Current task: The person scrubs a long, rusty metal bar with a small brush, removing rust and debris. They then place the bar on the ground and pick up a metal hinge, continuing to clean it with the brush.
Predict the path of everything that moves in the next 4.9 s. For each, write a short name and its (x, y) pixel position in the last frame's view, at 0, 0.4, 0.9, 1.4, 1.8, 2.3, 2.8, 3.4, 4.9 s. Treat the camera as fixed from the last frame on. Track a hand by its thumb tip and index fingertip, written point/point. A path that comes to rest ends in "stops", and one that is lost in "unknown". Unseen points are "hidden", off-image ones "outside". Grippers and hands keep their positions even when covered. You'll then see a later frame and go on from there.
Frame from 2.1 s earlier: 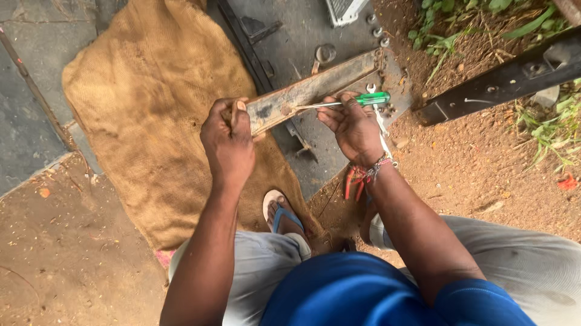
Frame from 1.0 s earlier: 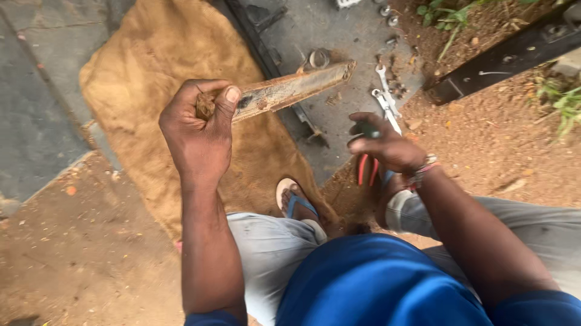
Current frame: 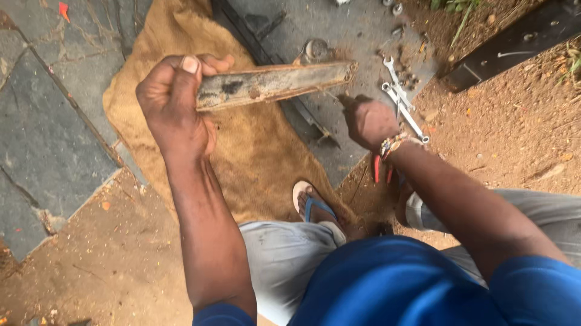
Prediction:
long rusty metal channel bar: (268, 84) (268, 94) (265, 90) (264, 90) (261, 82) (263, 80) (262, 72) (266, 57) (277, 58)
green-handled screwdriver: (343, 101) (337, 108) (303, 115) (298, 113) (298, 89) (312, 89) (352, 93) (332, 81) (333, 77)
left hand: (196, 63)/(206, 69) (210, 69)/(222, 74) (195, 58)/(208, 68) (191, 63)/(207, 71) (174, 55)/(195, 63) (177, 53)/(203, 63) (172, 53)/(188, 66) (170, 44)/(180, 50) (174, 43)/(181, 50)
right hand: (346, 113)/(339, 101) (337, 116)/(326, 104) (315, 132)/(307, 111) (313, 130)/(304, 110) (305, 107)/(300, 82) (309, 106)/(307, 83) (351, 106)/(350, 87) (335, 88)/(332, 72) (339, 81)/(336, 73)

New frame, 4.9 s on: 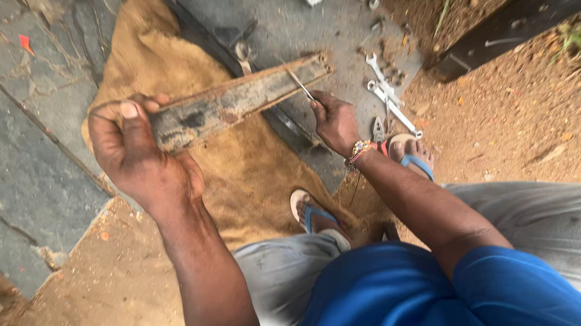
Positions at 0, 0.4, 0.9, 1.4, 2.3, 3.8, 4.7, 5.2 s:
long rusty metal channel bar: (238, 101) (237, 101) (233, 102) (230, 103) (234, 109) (226, 123) stops
green-handled screwdriver: (311, 98) (328, 90) (322, 93) (316, 88) (294, 107) (301, 101) (306, 97) (308, 100)
left hand: (128, 104)/(136, 111) (124, 106)/(130, 112) (129, 104)/(132, 111) (129, 102)/(132, 110) (134, 105)/(136, 113) (145, 116)/(148, 119) (152, 119)/(155, 118) (148, 119)/(148, 123)
right hand: (318, 101)/(314, 93) (326, 94)/(323, 91) (320, 87)/(319, 81) (317, 90)/(315, 81) (297, 114)/(294, 100) (302, 104)/(300, 98) (307, 103)/(303, 91) (309, 108)/(305, 98)

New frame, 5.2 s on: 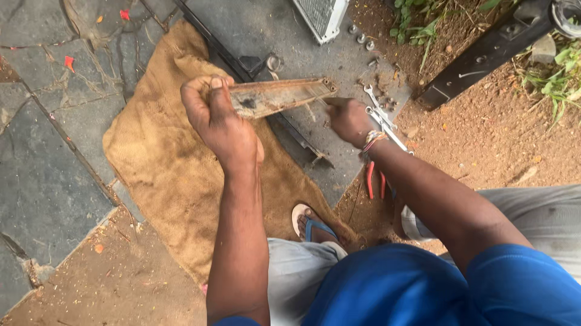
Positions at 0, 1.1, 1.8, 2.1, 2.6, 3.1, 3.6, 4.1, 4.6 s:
long rusty metal channel bar: (277, 96) (275, 92) (278, 102) (277, 96) (276, 91) (277, 73) (281, 50) (283, 61) (281, 60)
green-handled screwdriver: (326, 102) (304, 108) (295, 121) (320, 102) (296, 111) (336, 98) (329, 84) (328, 87) (335, 79)
left hand: (217, 83)/(218, 85) (215, 82)/(217, 83) (219, 80)/(218, 80) (224, 83)/(225, 82) (215, 86)/(214, 87) (224, 78)/(206, 63) (233, 73)/(225, 61) (239, 81)/(228, 65) (239, 84)/(227, 69)
right hand: (327, 108)/(323, 102) (310, 120)/(306, 106) (304, 120)/(297, 102) (323, 102)/(320, 102) (305, 128)/(307, 125) (341, 102)/(335, 95) (334, 85)/(329, 80) (337, 91)/(332, 88) (336, 85)/(330, 87)

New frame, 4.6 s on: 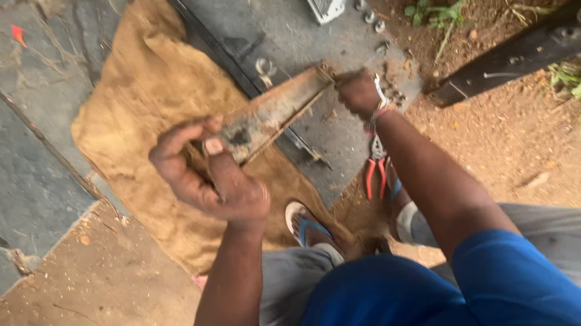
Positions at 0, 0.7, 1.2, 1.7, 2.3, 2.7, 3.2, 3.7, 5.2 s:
long rusty metal channel bar: (269, 114) (266, 117) (259, 114) (261, 122) (258, 126) (259, 131) (261, 121) (254, 121) (255, 129)
green-handled screwdriver: (338, 81) (334, 86) (335, 81) (330, 86) (345, 91) (357, 94) (361, 114) (358, 101) (325, 126)
left hand: (215, 144)/(198, 134) (212, 144)/(197, 133) (207, 149)/(192, 138) (217, 151)/(202, 140) (209, 143)/(194, 134) (226, 177)/(215, 148) (175, 147)/(193, 140) (148, 149)/(175, 143) (163, 142)/(177, 135)
right hand: (339, 89)/(332, 89) (342, 98)/(335, 90) (338, 89)/(333, 82) (334, 101)/(329, 93) (353, 94)/(346, 89) (362, 100)/(356, 92) (346, 121)/(336, 118) (360, 106)/(357, 95) (333, 131)/(325, 136)

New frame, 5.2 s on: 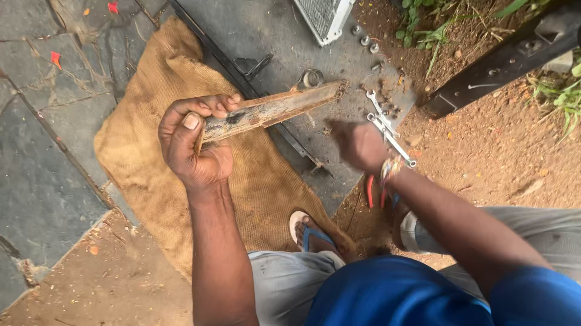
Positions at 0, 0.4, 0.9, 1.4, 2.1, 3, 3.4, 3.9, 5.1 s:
long rusty metal channel bar: (271, 110) (269, 109) (266, 104) (265, 106) (266, 107) (279, 105) (285, 120) (289, 102) (288, 102)
green-handled screwdriver: (330, 125) (317, 124) (326, 125) (324, 124) (330, 108) (337, 106) (363, 111) (380, 89) (348, 103)
left hand: (193, 117)/(205, 112) (189, 126)/(203, 121) (173, 108)/(186, 116) (173, 106)/(183, 104) (185, 108)/(194, 104) (206, 138)/(219, 131) (213, 127)/(223, 116) (210, 109)/(210, 105) (209, 114)/(210, 105)
right hand: (338, 129)/(330, 135) (330, 136)/(320, 122) (328, 129)/(325, 113) (325, 129)/(322, 119) (334, 110)/(332, 97) (345, 130)/(341, 113) (364, 115)/(360, 102) (381, 96)/(377, 80) (360, 104)/(358, 93)

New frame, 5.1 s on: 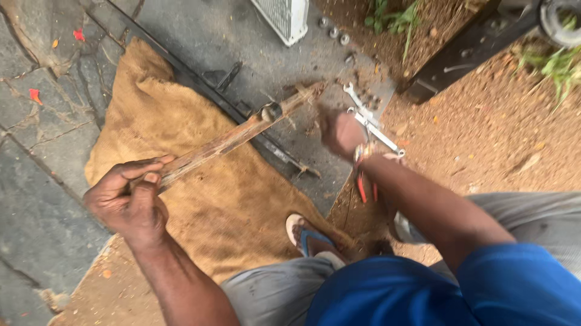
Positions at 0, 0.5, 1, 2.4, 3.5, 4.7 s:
green-handled screwdriver: (319, 110) (316, 106) (303, 121) (309, 123) (308, 124) (312, 122)
left hand: (152, 167)/(151, 159) (159, 163)/(162, 155) (166, 162)/(172, 154) (161, 163)/(166, 158) (172, 156)/(175, 153) (176, 162)/(179, 156)
right hand: (331, 110)/(328, 98) (315, 122)/(311, 105) (310, 131)/(303, 115) (327, 126)/(311, 105) (328, 132)/(312, 114) (326, 134)/(315, 117)

